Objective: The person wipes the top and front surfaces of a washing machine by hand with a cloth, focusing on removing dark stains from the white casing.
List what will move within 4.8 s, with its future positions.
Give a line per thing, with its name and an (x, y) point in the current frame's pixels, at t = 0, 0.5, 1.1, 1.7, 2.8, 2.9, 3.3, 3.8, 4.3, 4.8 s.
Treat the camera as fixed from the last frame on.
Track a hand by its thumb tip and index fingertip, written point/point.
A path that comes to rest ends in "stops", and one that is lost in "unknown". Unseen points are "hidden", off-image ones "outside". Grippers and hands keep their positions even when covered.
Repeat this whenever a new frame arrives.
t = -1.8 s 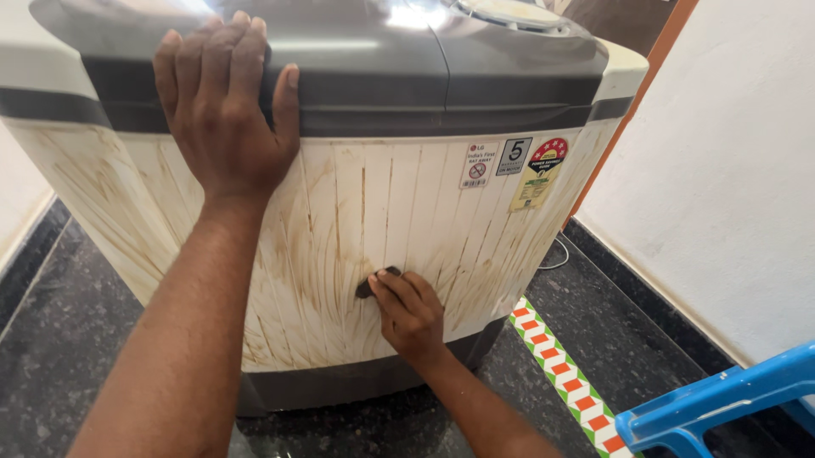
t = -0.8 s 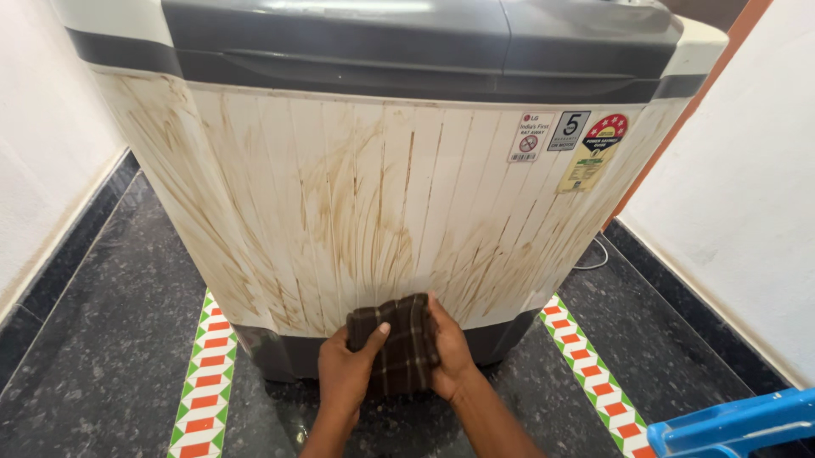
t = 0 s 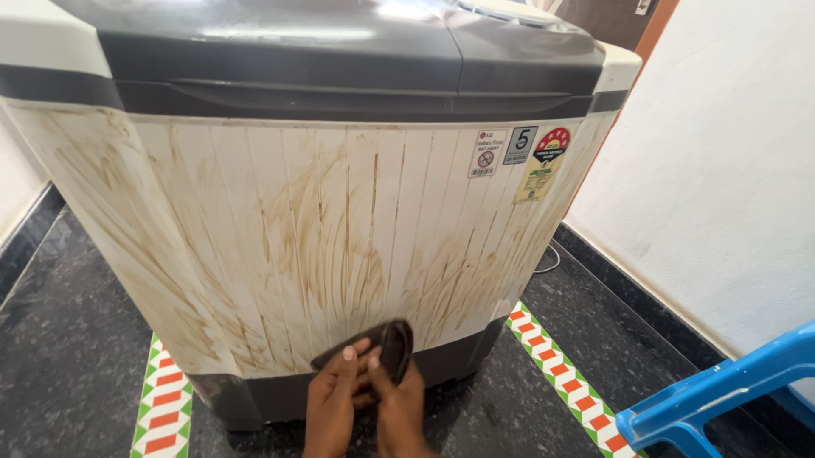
dark brown checked cloth: (379, 347) (418, 156) (392, 260) (403, 246) (409, 136) (402, 150) (363, 262) (352, 345) (373, 349) (377, 358)
left hand: (350, 348)/(369, 345) (328, 349)/(334, 342) (325, 350)/(331, 344) (326, 346)/(330, 340) (318, 344)/(324, 335) (317, 344)/(323, 335) (317, 344)/(324, 339) (298, 353)/(305, 347) (332, 346)/(346, 357) (285, 357)/(300, 337)
right hand: (374, 356)/(372, 350) (399, 192)/(411, 139) (382, 292)/(391, 247) (394, 276)/(401, 233) (386, 172)/(381, 123) (376, 189)/(363, 144) (351, 291)/(332, 265) (349, 371)/(328, 348) (392, 290)/(363, 295) (384, 319)/(382, 318)

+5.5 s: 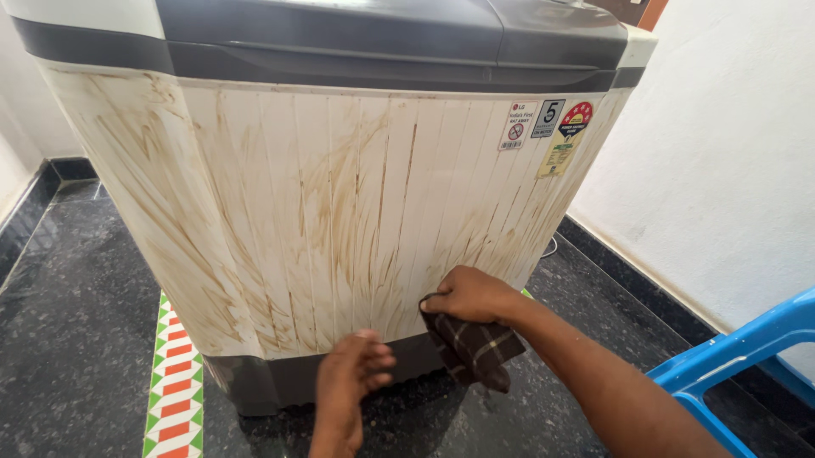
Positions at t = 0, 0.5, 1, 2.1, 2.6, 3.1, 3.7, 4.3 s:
dark brown checked cloth: (471, 343) (432, 347) (394, 345) (420, 229) (432, 168) (408, 253) (406, 165) (389, 209)
left hand: (357, 334)/(373, 334) (384, 333)/(386, 340) (358, 331)/(383, 316) (372, 313)/(350, 294) (376, 199)/(351, 154) (380, 57)/(338, 23) (357, 67)/(328, 13) (361, 61)/(331, 5)
right hand: (428, 308)/(451, 316) (402, 309)/(410, 314) (394, 302)/(407, 271) (406, 261)/(396, 219) (376, 199)/(402, 141) (368, 293)/(385, 241) (366, 200)/(379, 149) (358, 242)/(368, 191)

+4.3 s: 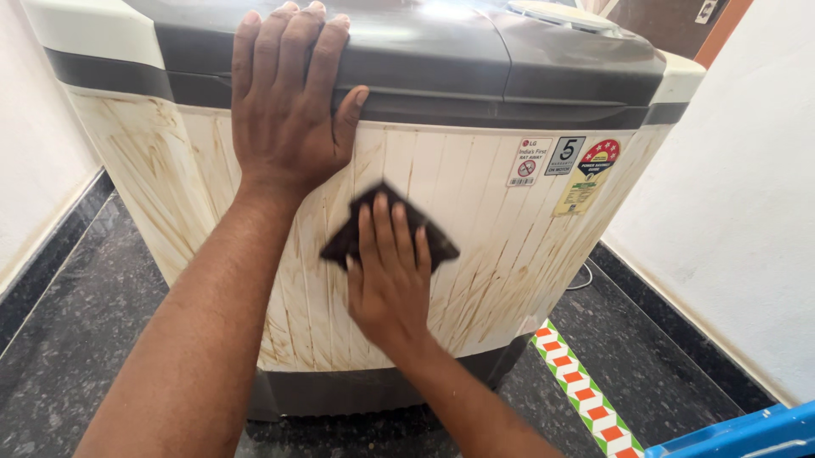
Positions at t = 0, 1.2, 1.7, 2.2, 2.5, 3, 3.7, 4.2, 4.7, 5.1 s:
dark brown checked cloth: (387, 232) (421, 216) (417, 182) (388, 191) (386, 244) (392, 235) (385, 333) (375, 362) (420, 213) (351, 215)
left hand: (358, 85)/(332, 27) (356, 81)/(326, 17) (356, 82)/(329, 20) (354, 82)/(329, 21) (351, 84)/(330, 23) (344, 87)/(331, 25) (341, 90)/(326, 48) (318, 204)/(298, 161) (309, 336)/(286, 297) (300, 335)/(284, 298)
right hand: (353, 261)/(367, 212) (376, 248)/(402, 194) (380, 220)/(385, 154) (352, 231)/(367, 169) (355, 280)/(367, 222) (363, 269)/(371, 209) (363, 363)/(368, 318) (364, 393)/(364, 352) (414, 258)/(465, 190) (312, 252)/(316, 202)

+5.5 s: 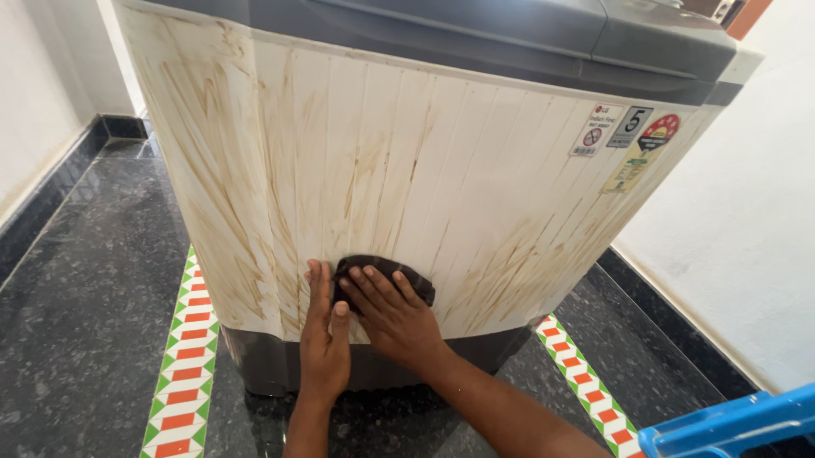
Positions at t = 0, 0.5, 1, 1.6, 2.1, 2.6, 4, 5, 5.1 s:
dark brown checked cloth: (382, 284) (441, 135) (433, 186) (421, 184) (400, 266) (373, 356) (388, 165) (397, 125) (430, 155)
left hand: (342, 302)/(323, 266) (341, 304)/(325, 270) (344, 305)/(324, 271) (348, 307)/(329, 275) (345, 308)/(335, 282) (359, 320)/(358, 340) (400, 173)/(386, 120) (437, 134)/(408, 72) (459, 155)/(461, 101)
right hand: (350, 314)/(346, 276) (399, 174)/(427, 111) (418, 215)/(411, 177) (414, 198)/(415, 159) (395, 286)/(396, 265) (381, 361)/(378, 352) (537, 6)/outside (532, 0)/outside outside

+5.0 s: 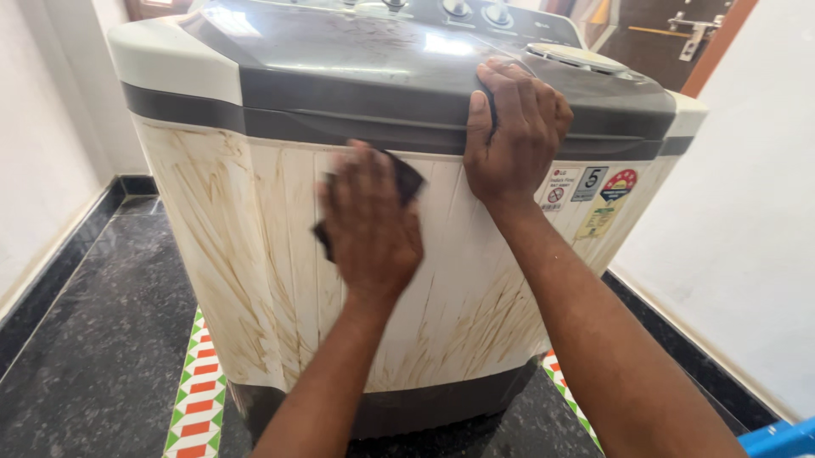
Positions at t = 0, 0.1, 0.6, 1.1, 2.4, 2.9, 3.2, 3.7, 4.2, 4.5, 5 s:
dark brown checked cloth: (372, 197) (406, 218) (330, 175) (335, 183) (427, 220) (238, 206) (382, 299) (282, 202) (373, 367) (407, 389) (443, 399)
left hand: (409, 201)/(378, 154) (433, 216)/(430, 171) (365, 176)/(338, 128) (360, 173)/(358, 144) (458, 233)/(465, 203) (263, 213)/(219, 185) (396, 304)/(387, 275) (317, 214)/(277, 183) (379, 385)/(374, 355) (374, 372)/(373, 349) (409, 362)/(413, 341)
right hand: (478, 93)/(482, 71) (478, 93)/(480, 71) (475, 100)/(473, 77) (469, 92)/(463, 72) (482, 114)/(485, 73) (488, 118)/(488, 80) (489, 117)/(488, 79) (491, 120)/(488, 82) (488, 121)/(485, 87) (483, 152)/(485, 108) (473, 378)/(461, 384)

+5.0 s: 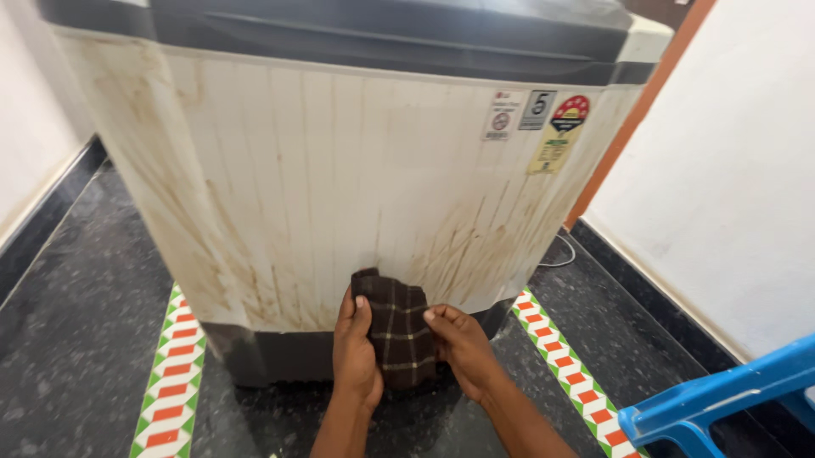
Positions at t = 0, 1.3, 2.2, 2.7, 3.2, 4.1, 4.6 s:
dark brown checked cloth: (397, 331) (418, 325) (412, 332) (411, 368) (406, 326) (390, 349) (458, 221)
left hand: (361, 295)/(368, 277) (383, 330)/(368, 292) (412, 319)/(418, 320) (384, 309)/(387, 296) (363, 300)/(345, 280) (391, 315)/(385, 325) (339, 294)/(327, 284)
right hand: (427, 312)/(417, 318) (473, 312)/(471, 289) (425, 340)/(414, 317) (428, 354)/(414, 343) (435, 311)/(430, 310) (422, 321)/(427, 303) (431, 252)/(465, 200)

